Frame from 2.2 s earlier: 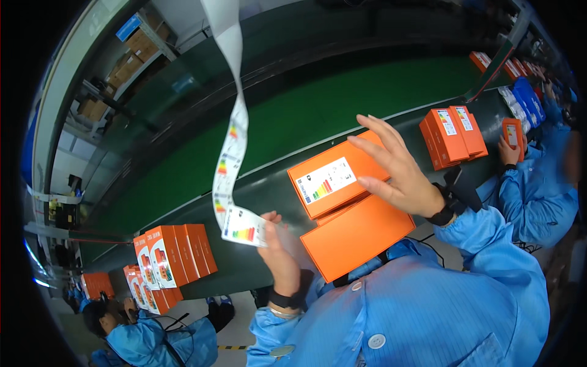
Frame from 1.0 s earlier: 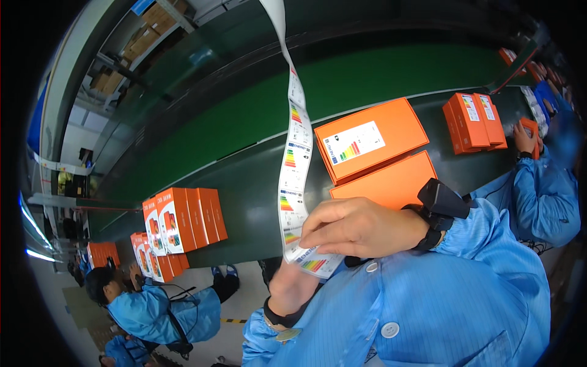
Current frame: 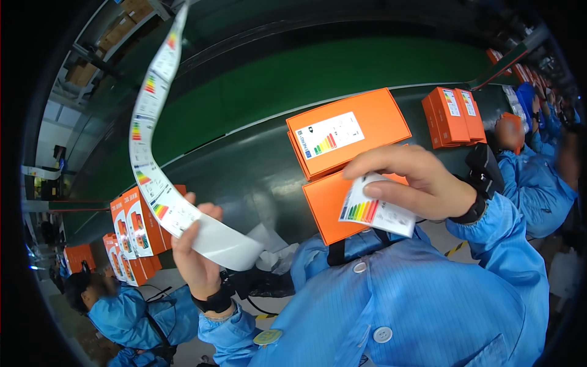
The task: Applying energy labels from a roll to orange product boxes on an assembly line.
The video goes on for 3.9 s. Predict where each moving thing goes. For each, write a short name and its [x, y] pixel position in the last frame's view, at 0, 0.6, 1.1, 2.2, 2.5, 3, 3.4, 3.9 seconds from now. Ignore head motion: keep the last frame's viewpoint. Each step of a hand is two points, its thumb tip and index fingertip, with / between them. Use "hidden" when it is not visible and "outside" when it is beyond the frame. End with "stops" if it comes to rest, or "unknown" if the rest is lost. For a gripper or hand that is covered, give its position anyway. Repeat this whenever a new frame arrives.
strip of energy labels: [142, 147] [236, 134] [237, 130] [235, 113] [209, 47] [232, 6] [237, 17] [264, 9]
orange product box: [353, 204] [353, 204] [353, 204] [353, 204] [367, 201] [379, 147] [341, 128] [398, 135]
orange product box: [348, 131] [348, 131] [348, 131] [348, 131] [348, 131] [355, 178] [335, 158] hidden
energy label sticker: [376, 207] [340, 213] [338, 211] [333, 212] [308, 204] [301, 146] [294, 133] [351, 129]
energy label sticker: [174, 213] [279, 209] [279, 207] [276, 209] [255, 187] [215, 140] [241, 131] [278, 108]
left hand: [194, 224]/[192, 196] [311, 217]/[309, 207] [312, 216]/[309, 206] [316, 214]/[306, 208] [282, 216]/[279, 209] [240, 156]/[248, 141] [262, 143]/[266, 133] [309, 121]/[303, 110]
right hand: [373, 194]/[341, 174] [343, 202]/[301, 173] [338, 201]/[297, 171] [354, 185]/[344, 155] [360, 170]/[371, 143] [402, 117]/[391, 91] [367, 111]/[358, 97] [436, 134]/[422, 105]

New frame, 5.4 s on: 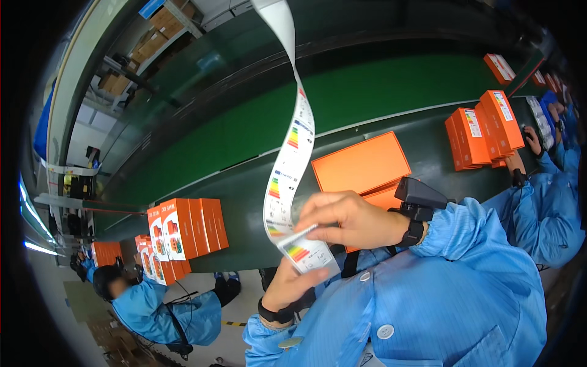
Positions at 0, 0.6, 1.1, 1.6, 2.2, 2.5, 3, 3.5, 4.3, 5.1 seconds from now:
strip of energy labels: [295, 151] [238, 148] [250, 138] [266, 130] [269, 127] [264, 126] [265, 124] [266, 129] [252, 161] [294, 150]
energy label sticker: [305, 251] [331, 206] [347, 176] [339, 177] [338, 178] [335, 180] [346, 173] stops
energy label sticker: hidden hidden [275, 192] [296, 188] [297, 188] [296, 188] [295, 186] [295, 205] [317, 262] [363, 229]
left hand: [314, 261]/[318, 237] [251, 213]/[270, 198] [301, 201]/[301, 196] [322, 192]/[323, 193] [323, 190]/[324, 191] [325, 191]/[325, 192] [324, 188]/[324, 190] [317, 215]/[322, 207] [287, 233]/[307, 218] [331, 233]/[328, 227]
right hand: [315, 241]/[296, 229] [324, 241]/[315, 236] [338, 167]/[311, 147] [334, 173]/[299, 153] [333, 175]/[300, 155] [335, 175]/[299, 157] [324, 174]/[311, 151] [317, 206]/[310, 178] [325, 256]/[313, 253] [367, 221]/[329, 202]

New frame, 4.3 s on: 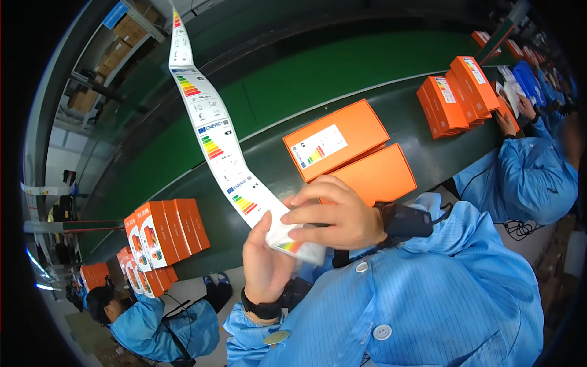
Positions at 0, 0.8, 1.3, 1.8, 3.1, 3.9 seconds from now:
strip of energy labels: [216, 142] [261, 131] [257, 131] [254, 132] [229, 108] [203, 73]
orange product box: [374, 179] [374, 179] [374, 179] [374, 179] [365, 192] [353, 126]
energy label sticker: [298, 242] [344, 204] [338, 204] [337, 207] [344, 210] [324, 136]
energy label sticker: hidden [284, 201] [289, 201] [289, 201] [285, 214] [258, 140]
left hand: [261, 215]/[281, 198] [310, 214]/[307, 207] [319, 210]/[313, 203] [319, 211]/[313, 205] [318, 226]/[311, 216] [291, 152]/[287, 143]
right hand: [307, 235]/[292, 232] [347, 195]/[303, 179] [341, 190]/[296, 175] [336, 195]/[296, 180] [399, 169]/[397, 137] [397, 105]/[378, 90]

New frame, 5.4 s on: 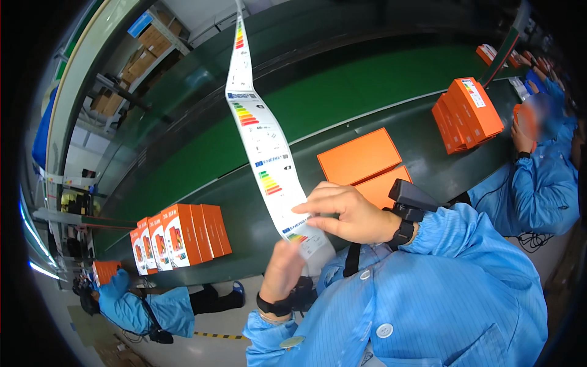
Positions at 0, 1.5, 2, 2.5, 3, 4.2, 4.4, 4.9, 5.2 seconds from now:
strip of energy labels: [264, 147] [249, 178] [314, 139] [284, 187] [273, 225] [286, 189] stops
energy label sticker: [307, 241] [353, 170] [346, 161] [338, 141] [350, 152] [339, 161] stops
left hand: [293, 238]/[309, 222] [269, 222]/[273, 230] [292, 199]/[302, 193] [257, 209]/[252, 205] [256, 244]/[238, 250] [326, 183]/[327, 181] [328, 183]/[328, 181] [326, 183]/[326, 182] [324, 179]/[326, 180]
right hand: [313, 225]/[294, 209] [355, 165]/[333, 143] [342, 167]/[344, 168] [343, 141]/[332, 134] [355, 144]/[351, 143] [341, 162]/[324, 142] stops

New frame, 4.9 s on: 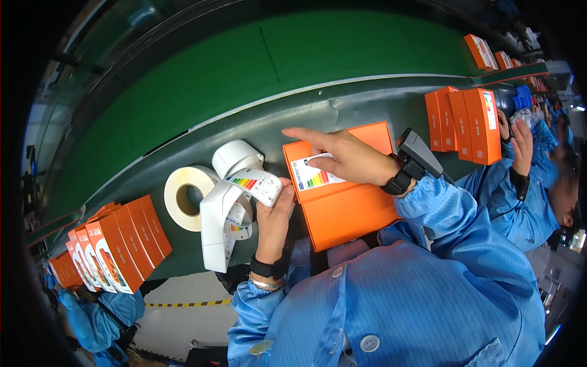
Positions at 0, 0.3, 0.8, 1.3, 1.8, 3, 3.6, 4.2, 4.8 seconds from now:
strip of energy labels: [234, 193] [234, 191] [233, 188] [232, 191] [246, 219] [243, 218] [250, 206] [251, 202] [249, 200]
energy label sticker: [257, 185] [257, 185] [259, 178] [255, 176] [273, 264] [331, 226] [325, 221] stops
left hand: [290, 187]/[289, 182] [289, 184]/[289, 181] [298, 178]/[295, 183] [290, 178]/[288, 180] [296, 281]/[303, 272] [274, 245]/[273, 236] [306, 225]/[303, 219] [310, 224]/[306, 221] [309, 221]/[305, 221]
right hand: [315, 163]/[289, 129] [315, 163]/[289, 130] [316, 163]/[303, 129] [349, 129]/[352, 98] [283, 268]/[262, 248] [327, 214]/[302, 197] [319, 211]/[292, 193] [317, 213]/[291, 196] [327, 218]/[323, 186]

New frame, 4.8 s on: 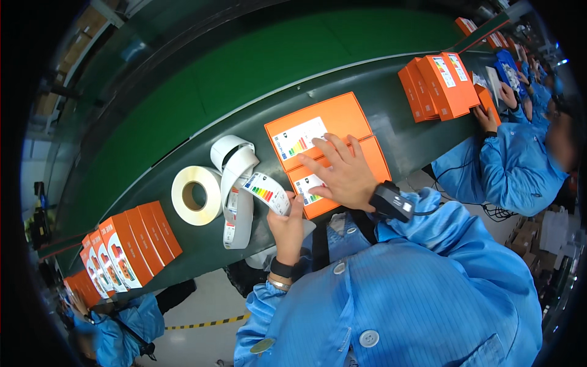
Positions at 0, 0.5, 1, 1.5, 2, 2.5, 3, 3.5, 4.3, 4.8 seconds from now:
strip of energy labels: [243, 183] [238, 193] [233, 165] [239, 161] [235, 219] [272, 240] [275, 284] [242, 279] [205, 25] [174, 47]
white label roll: [196, 195] [196, 195] [196, 195] [196, 195] [196, 195] [196, 195] [220, 183] [166, 168] hidden hidden
orange product box: [339, 178] [337, 182] [323, 128] [405, 94] [415, 84] [423, 81] [423, 81] [423, 81] [423, 81] hidden
orange product box: [318, 130] [318, 130] [326, 158] [385, 110] [399, 92] [406, 84] [406, 84] [406, 84] hidden hidden
orange product box: hidden hidden [332, 180] [332, 180] [332, 180] [332, 180] [290, 194] [266, 218] stops
energy label sticker: [311, 188] [316, 192] [297, 132] [396, 80] [416, 72] [427, 67] [427, 67] [427, 67] hidden hidden
left hand: [300, 196]/[297, 198] [296, 211]/[287, 206] [272, 153]/[272, 150] [280, 174]/[275, 166] [255, 306]/[256, 300] [306, 322]/[306, 316] [291, 353]/[289, 345] [227, 337]/[224, 332] [173, 291]/[162, 284] [179, 329]/[171, 324]
right hand: [316, 190]/[303, 157] [370, 154]/[364, 129] [351, 102]/[336, 108] [424, 113]/[411, 106] [432, 99]/[421, 100] [222, 117]/[203, 93] [214, 170]/[198, 152] [179, 128]/[145, 119] unknown

